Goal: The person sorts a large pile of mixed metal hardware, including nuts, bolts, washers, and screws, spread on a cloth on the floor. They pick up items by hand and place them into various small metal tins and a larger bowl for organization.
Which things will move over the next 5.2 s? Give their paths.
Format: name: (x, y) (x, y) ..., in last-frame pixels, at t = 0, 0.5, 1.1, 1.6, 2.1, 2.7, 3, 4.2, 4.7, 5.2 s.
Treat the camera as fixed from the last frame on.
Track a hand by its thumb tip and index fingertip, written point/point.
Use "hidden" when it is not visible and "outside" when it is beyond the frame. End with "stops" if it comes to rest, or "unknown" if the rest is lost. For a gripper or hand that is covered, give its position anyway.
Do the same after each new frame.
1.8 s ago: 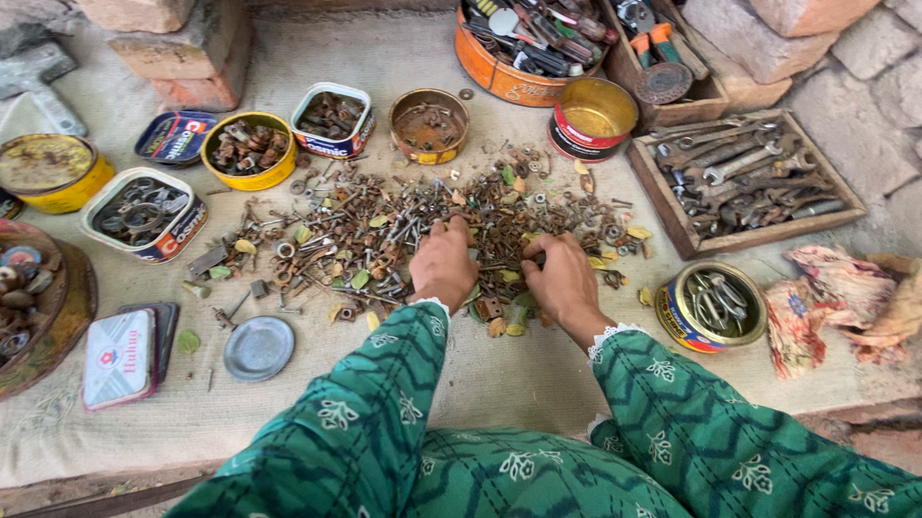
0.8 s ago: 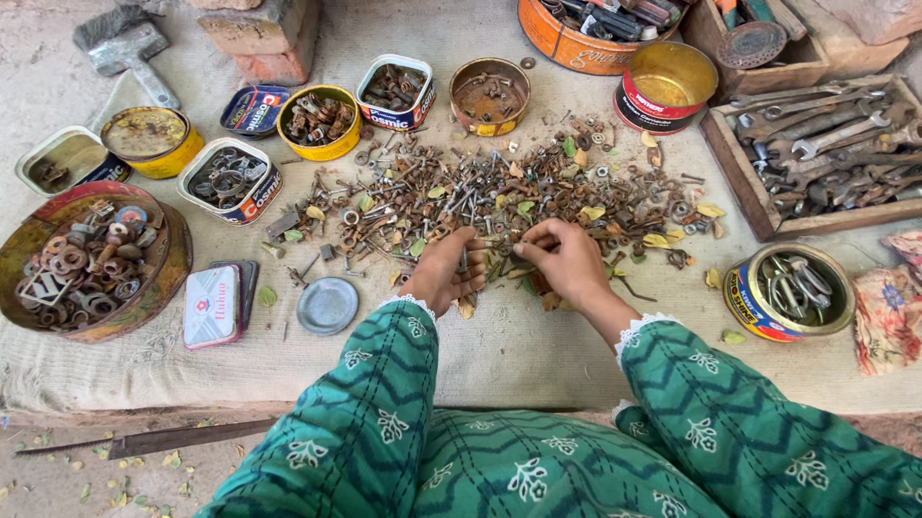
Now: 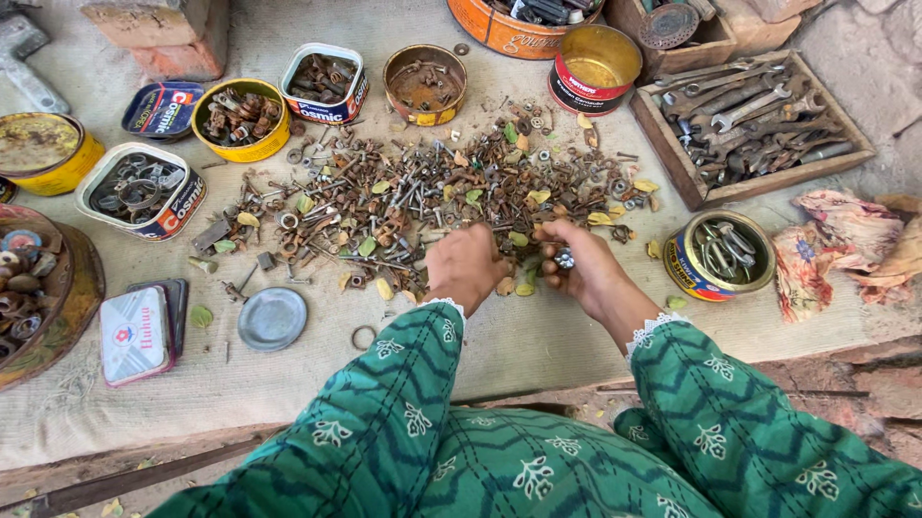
dark flat metal plate: (210, 235) (210, 235) (210, 235) (210, 235) (210, 235) (210, 235) (210, 235) (195, 211) (199, 205) (100, 202)
shiny silver socket nut: (565, 259) (517, 229) (466, 231) (460, 224) (462, 222) (349, 255) (239, 282) hidden hidden hidden
left hand: (513, 272)/(485, 254) (445, 203)/(452, 203) (468, 177)/(468, 191) (458, 174)/(466, 191) (463, 166)/(462, 185) (333, 197)/(336, 221) (207, 226)/(212, 251) (47, 262)/(56, 281) (37, 267)/(53, 284) (38, 292)/(11, 296)
right hand: (550, 225)/(540, 239) (500, 211)/(499, 218) (616, 199)/(620, 191) (652, 217)/(659, 197) (640, 210)/(654, 196) (432, 207)/(416, 210) (295, 236)/(300, 226) (257, 220)/(277, 206) (271, 182)/(287, 187) (217, 169)/(200, 172)

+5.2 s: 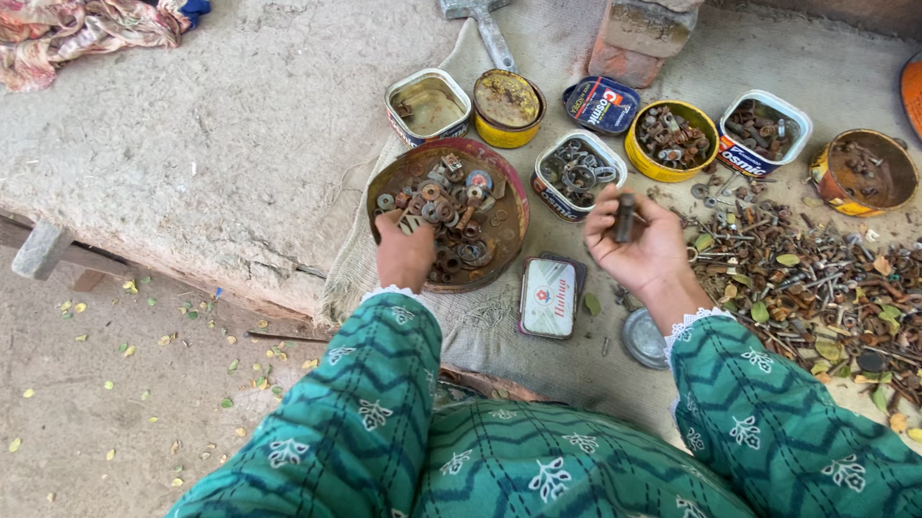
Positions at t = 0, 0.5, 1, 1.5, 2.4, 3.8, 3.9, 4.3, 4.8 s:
dark flat metal plate: (625, 219) (519, 234) hidden hidden (558, 185) (540, 180) hidden hidden hidden
left hand: (424, 225)/(394, 215) (471, 242)/(460, 228) (434, 228)/(431, 229) (445, 238)/(440, 230) (481, 184)/(470, 185) (439, 146)/(429, 162) (424, 172)/(417, 183) (389, 217)/(385, 216) (389, 223)/(391, 218)
right hand: (630, 191)/(620, 189) (497, 212)/(501, 217) (463, 261)/(448, 220) (507, 215)/(505, 212) (523, 166)/(530, 175) (516, 170)/(507, 174) (483, 194)/(475, 183) (444, 222)/(426, 193) (515, 199)/(514, 193)

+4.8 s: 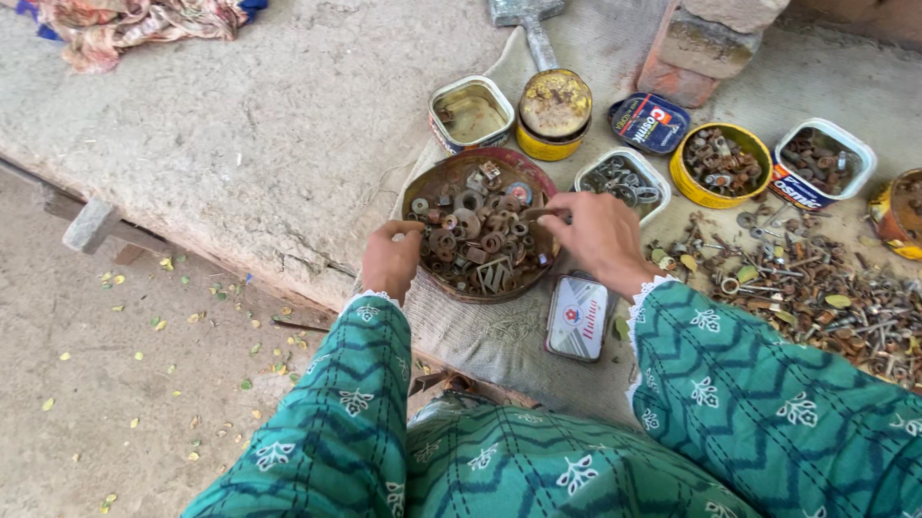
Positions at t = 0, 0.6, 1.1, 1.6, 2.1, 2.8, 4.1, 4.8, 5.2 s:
dark flat metal plate: hidden hidden hidden (548, 186) (483, 135) hidden hidden hidden hidden
square metal bracket: hidden hidden hidden hidden hidden hidden (495, 277) (517, 241) (569, 237)
left hand: (416, 234)/(418, 228) (417, 229)/(420, 230) (411, 226)/(421, 223) (410, 178)/(427, 175) (415, 76)/(462, 100) (417, 219)/(426, 222) (442, 261)/(418, 227) (477, 211)/(468, 189) (476, 215)/(465, 203)
right hand: (547, 222)/(546, 215) (550, 217)/(541, 197) (525, 207)/(522, 200) (533, 156)/(530, 167) (489, 83)/(474, 108) (457, 274)/(444, 223) (501, 283)/(507, 242) (524, 236)/(533, 238) (570, 189)/(562, 216)

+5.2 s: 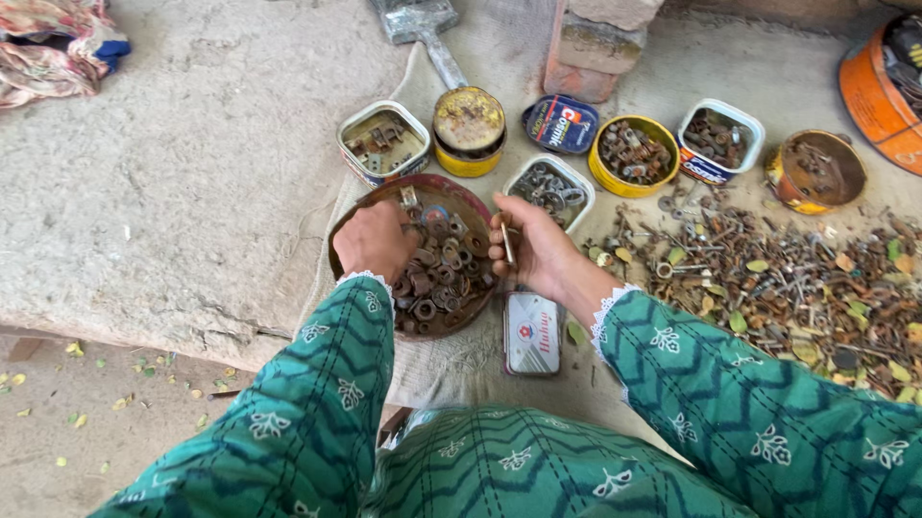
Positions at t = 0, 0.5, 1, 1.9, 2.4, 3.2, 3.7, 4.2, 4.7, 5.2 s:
blue disc with red center: (436, 216) (466, 219) (494, 222) hidden hidden hidden hidden hidden hidden hidden
square metal bracket: (507, 243) (508, 243) (509, 243) hidden hidden (469, 211) (476, 226) (392, 152) hidden hidden
left hand: (412, 237)/(399, 226) (413, 252)/(390, 237) (405, 209)/(384, 213) (413, 203)/(399, 205) (412, 201)/(398, 202) (408, 165)/(401, 169) (414, 186)/(409, 190) (364, 150)/(362, 155) (375, 170)/(368, 157) (375, 167)/(370, 157)
right hand: (499, 196)/(497, 223) (433, 232)/(430, 216) (502, 215)/(497, 224) (458, 239)/(462, 235) (452, 246)/(463, 234) (449, 195)/(432, 196) (453, 199)/(452, 215) (376, 118)/(376, 134) (396, 151)/(384, 129) (403, 181)/(396, 148)

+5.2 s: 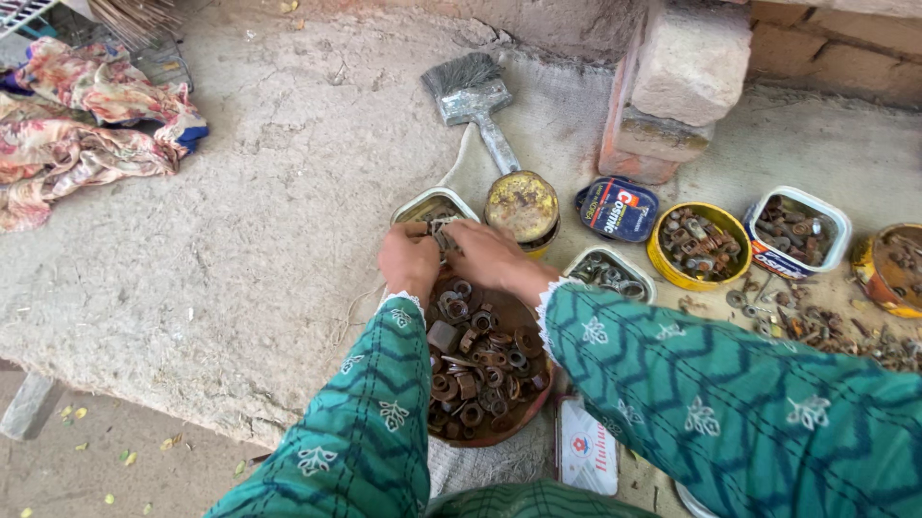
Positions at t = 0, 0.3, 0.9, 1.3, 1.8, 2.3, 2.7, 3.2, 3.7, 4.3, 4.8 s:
bunch of rusty nails: hidden hidden hidden hidden hidden (850, 482) (844, 470) (900, 476) outside (845, 449) (817, 450)
left hand: (423, 239)/(419, 228) (497, 248)/(493, 238) (733, 401)/(731, 389) (789, 415)/(785, 399) (771, 441)/(779, 424) (748, 456)/(743, 431) (782, 479)/(780, 444) (808, 466)/(803, 445) (789, 456)/(782, 445) (827, 441)/(800, 428) (746, 395)/(746, 388)
right hand: (451, 257)/(445, 222) (533, 296)/(527, 285) (865, 420)/(869, 418) (817, 396)/(817, 399) outside (833, 497)/(838, 479) (826, 482)/(832, 475) (892, 466)/(887, 464) outside (852, 460)/(850, 466) (799, 458)/(805, 465)

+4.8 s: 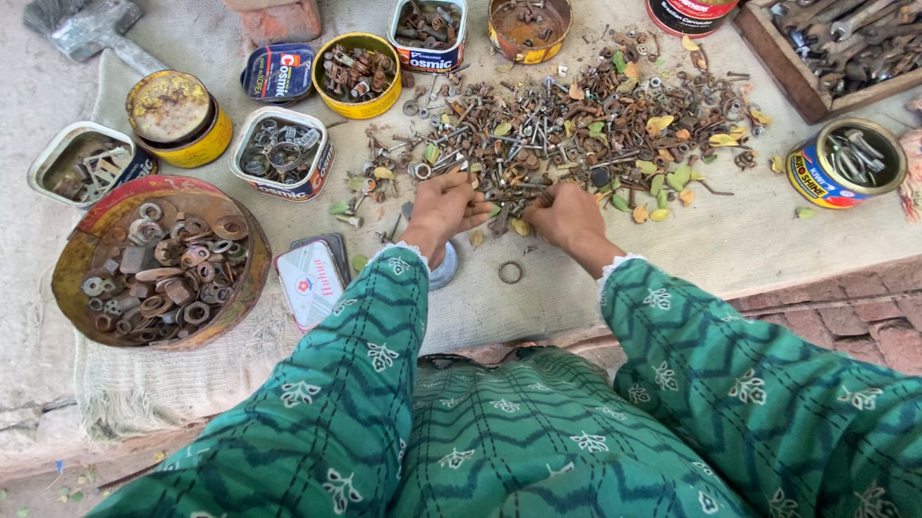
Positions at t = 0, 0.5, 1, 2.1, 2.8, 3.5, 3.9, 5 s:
bunch of rusty nails: (539, 203) (526, 191) (520, 194) (558, 214) (569, 181) (691, 209) (733, 184) (764, 183)
left hand: (470, 187)/(476, 182) (476, 199)/(474, 194) (482, 201)/(476, 196) (488, 190)/(475, 210) (518, 213)/(518, 207) (527, 207)/(529, 199) (579, 137)/(578, 150) (662, 169)/(647, 172)
right hand: (529, 216)/(537, 219) (525, 192)/(531, 195) (512, 210)/(518, 202) (553, 181)/(549, 186) (556, 190)/(563, 183) (690, 181)/(684, 190) (710, 186)/(719, 190) (752, 146)/(746, 157)

